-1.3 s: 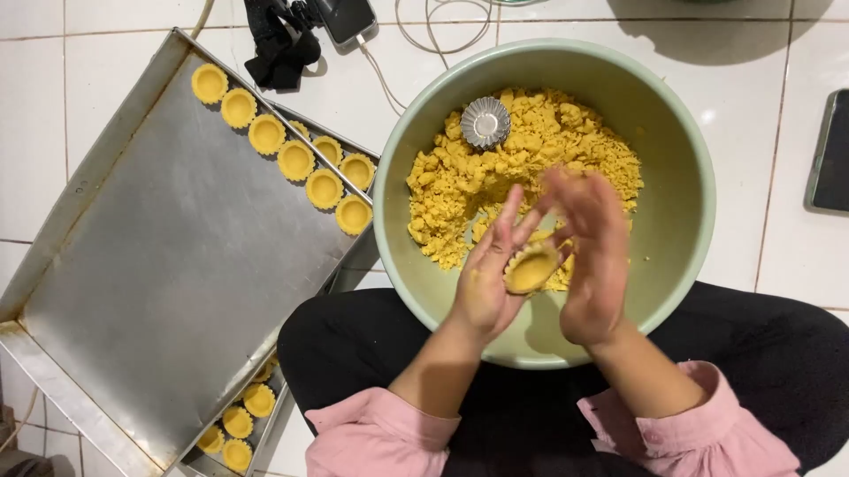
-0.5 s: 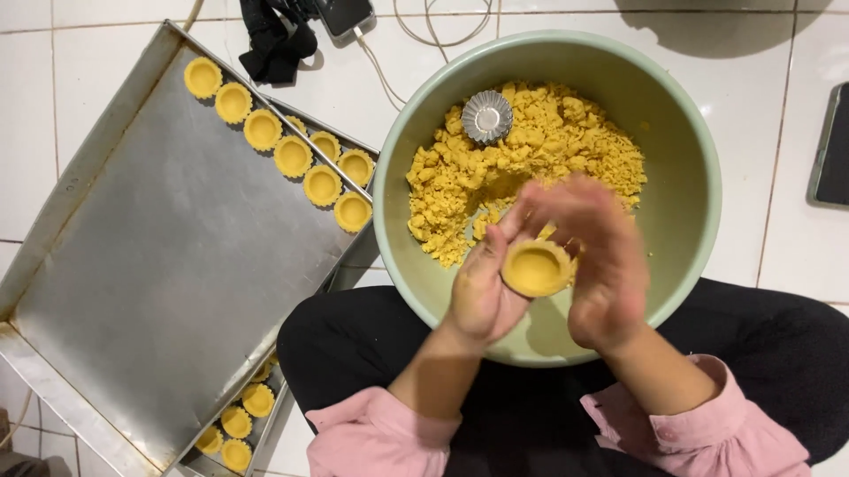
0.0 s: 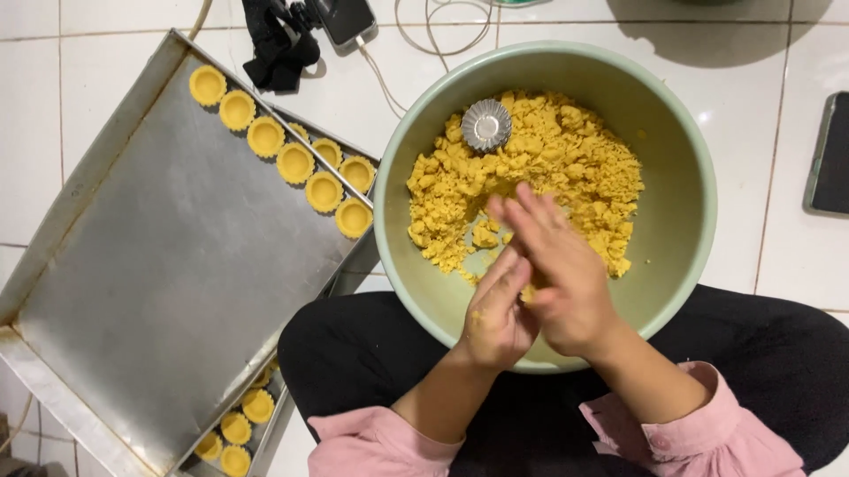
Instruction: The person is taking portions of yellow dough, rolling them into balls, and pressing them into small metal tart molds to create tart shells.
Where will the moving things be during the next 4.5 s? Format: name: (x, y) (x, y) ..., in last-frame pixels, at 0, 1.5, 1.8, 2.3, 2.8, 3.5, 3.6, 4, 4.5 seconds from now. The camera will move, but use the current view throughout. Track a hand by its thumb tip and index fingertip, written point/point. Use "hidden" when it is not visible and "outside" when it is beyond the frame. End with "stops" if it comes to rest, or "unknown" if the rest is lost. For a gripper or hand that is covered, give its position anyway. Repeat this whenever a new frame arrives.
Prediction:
dough-lined fluted tart mold: (528, 291) (514, 283) (517, 285) (509, 272) (504, 271) (520, 268) (520, 267) (436, 239) (308, 224)
left hand: (517, 263)/(547, 216) (460, 229)/(540, 249) (469, 223)/(548, 253) (444, 218)/(539, 244) (441, 221)/(515, 205) (474, 230)/(530, 230) (476, 228)/(531, 232) (399, 207)/(436, 211) (306, 234)/(304, 211)
right hand: (547, 319)/(503, 204) (514, 266)/(516, 253) (511, 269)/(521, 256) (504, 265)/(581, 197) (503, 304)/(502, 228) (513, 264)/(522, 235) (517, 254)/(521, 232) (537, 199)/(525, 182) (513, 216)/(509, 198)

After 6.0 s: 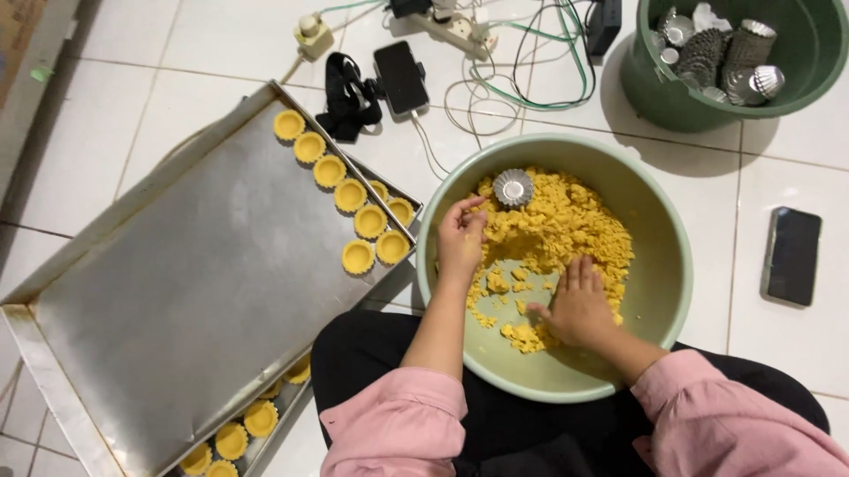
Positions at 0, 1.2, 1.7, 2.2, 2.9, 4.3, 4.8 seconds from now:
portion of yellow dough: hidden hidden (550, 365) (547, 328) (542, 262) hidden (524, 283)
left hand: (481, 214)/(482, 200) (468, 206)/(468, 193) (475, 210)/(475, 199) (531, 224)/(528, 241) (581, 270)/(567, 235) (530, 240)/(557, 228) (471, 224)/(542, 218)
right hand: (526, 303)/(567, 276) (482, 336)/(465, 310) (551, 376)/(546, 375) (595, 270)/(526, 259) (540, 304)/(542, 249) (538, 252)/(533, 187) (528, 267)/(528, 212)

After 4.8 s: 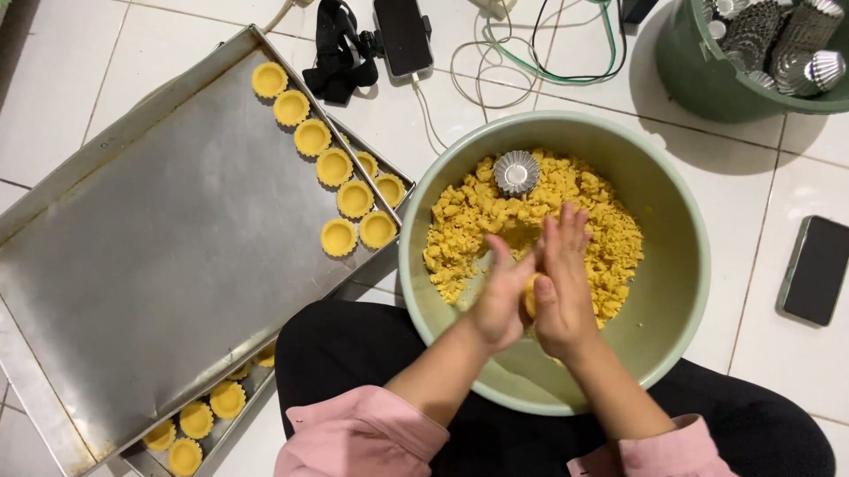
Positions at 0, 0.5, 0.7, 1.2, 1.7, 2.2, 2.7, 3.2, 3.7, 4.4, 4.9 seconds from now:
fluted metal tart mold: (516, 172) (522, 176) (523, 238) (537, 244) (537, 258) (551, 259) (547, 263) (545, 256) (539, 252) stops
portion of yellow dough: (532, 295) (551, 274) (559, 266) (577, 245) (544, 248) (557, 250) (553, 255) (554, 250) stops
left hand: (479, 225)/(559, 219) (462, 225)/(478, 216) (516, 237)/(513, 223) (531, 234)/(543, 218) (547, 254)/(551, 224) (557, 258)/(549, 230) (549, 268)/(542, 239) (545, 256)/(547, 225) (549, 254)/(540, 233) (549, 264)/(545, 235) (544, 264)/(541, 239)
right hand: (539, 279)/(546, 215) (539, 216)/(542, 196) (549, 262)/(545, 253) (569, 275)/(600, 223) (552, 271)/(572, 221) (573, 251)/(571, 231) (561, 253)/(566, 230) (564, 255)/(563, 237) (567, 247)/(563, 229) (560, 257)/(564, 243) (566, 253)/(569, 238)

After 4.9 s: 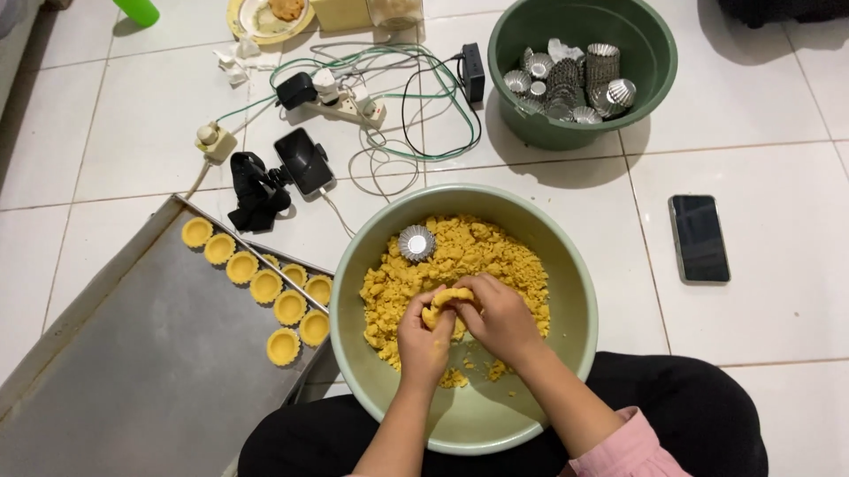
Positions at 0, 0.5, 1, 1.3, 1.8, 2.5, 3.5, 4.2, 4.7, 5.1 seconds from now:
fluted metal tart mold: (450, 306) (448, 306) (452, 303) (457, 306) (453, 309) (422, 329) (434, 331) (436, 329) (438, 324) (439, 317)
portion of yellow dough: (448, 301) (447, 301) (451, 298) (456, 301) (452, 305) (420, 327) (433, 330) (436, 329) (438, 324) (439, 317)
left hand: (451, 314)/(445, 293) (450, 316)/(447, 290) (446, 314)/(449, 290) (450, 313)/(453, 287) (446, 318)/(451, 290) (426, 329)/(425, 313) (442, 334)/(445, 312) (446, 332)/(445, 305) (452, 317)/(447, 302) (453, 314)/(447, 294)
right hand: (458, 300)/(455, 287) (459, 301)/(456, 290) (459, 299)/(454, 287) (463, 297)/(463, 293) (459, 307)/(458, 292) (425, 374)/(429, 299) (442, 372)/(437, 318) (440, 374)/(437, 303) (445, 366)/(446, 291) (432, 464)/(391, 384)

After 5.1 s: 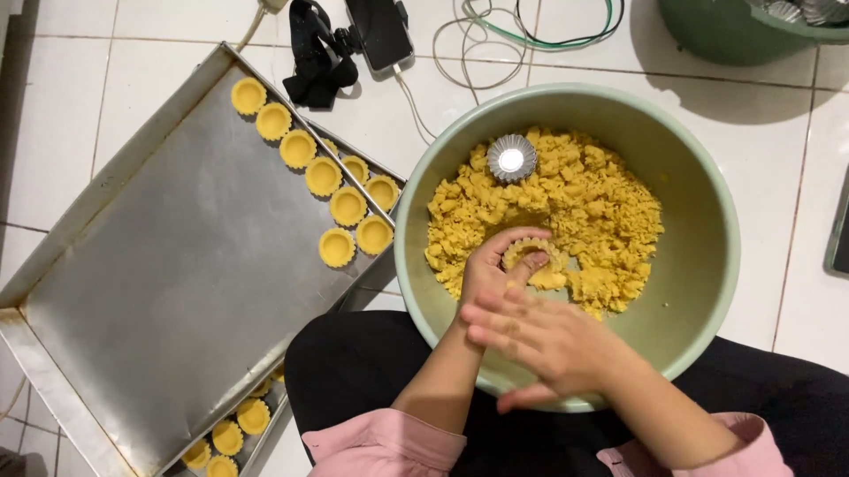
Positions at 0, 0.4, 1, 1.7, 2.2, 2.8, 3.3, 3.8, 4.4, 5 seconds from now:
fluted metal tart mold: (529, 260) (530, 262) (525, 258) (523, 256) (514, 253) (510, 253) (512, 256) (540, 254) stops
portion of yellow dough: (529, 260) (530, 262) (525, 258) (523, 256) (514, 253) (510, 253) (512, 256) (540, 251) stops
left hand: (547, 259)/(546, 235) (541, 256)/(535, 233) (526, 260)/(533, 237) (538, 250)/(529, 226) (526, 252)/(522, 229) (521, 239)/(517, 225) (521, 246)/(520, 231) (546, 254)/(545, 225) (532, 263)/(539, 213) (529, 266)/(540, 212)
right hand: (496, 412)/(466, 325) (515, 327)/(538, 224) (489, 383)/(471, 311) (490, 408)/(465, 325) (489, 390)/(470, 320) (529, 300)/(557, 217) (554, 281)/(582, 189) (537, 251)/(541, 227) (541, 248)/(546, 236) (540, 250)/(548, 239)

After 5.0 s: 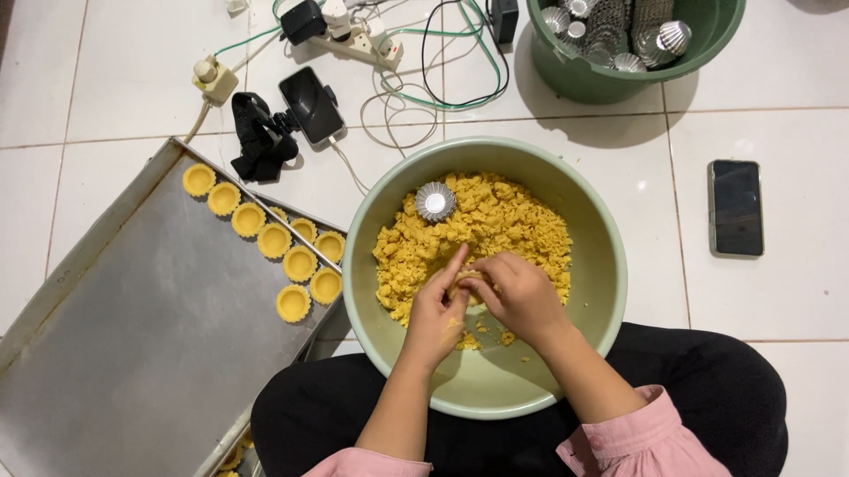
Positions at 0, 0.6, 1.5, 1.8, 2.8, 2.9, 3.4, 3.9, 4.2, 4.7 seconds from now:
fluted metal tart mold: (470, 282) (471, 285) (470, 284) (470, 290) (473, 326) (482, 312) (474, 329) (477, 325) (481, 318) (467, 326)
portion of yellow dough: (470, 280) (469, 283) (469, 282) (470, 288) (481, 309) (482, 312) (474, 329) (477, 325) (481, 318) (467, 326)
left hand: (465, 295)/(465, 246) (466, 296)/(464, 248) (468, 293)/(465, 253) (465, 296)/(473, 256) (469, 295)/(488, 250) (440, 276)/(473, 247) (466, 311)/(492, 265) (455, 297)/(499, 275) (440, 284)/(483, 249) (417, 281)/(490, 291)
right hand: (471, 279)/(475, 268) (470, 284)/(475, 271) (469, 281)/(474, 270) (467, 289)/(474, 274) (453, 332)/(456, 243) (518, 352)/(514, 233) (482, 372)/(447, 251) (462, 367)/(447, 285) (531, 322)/(487, 250) (461, 317)/(458, 298)

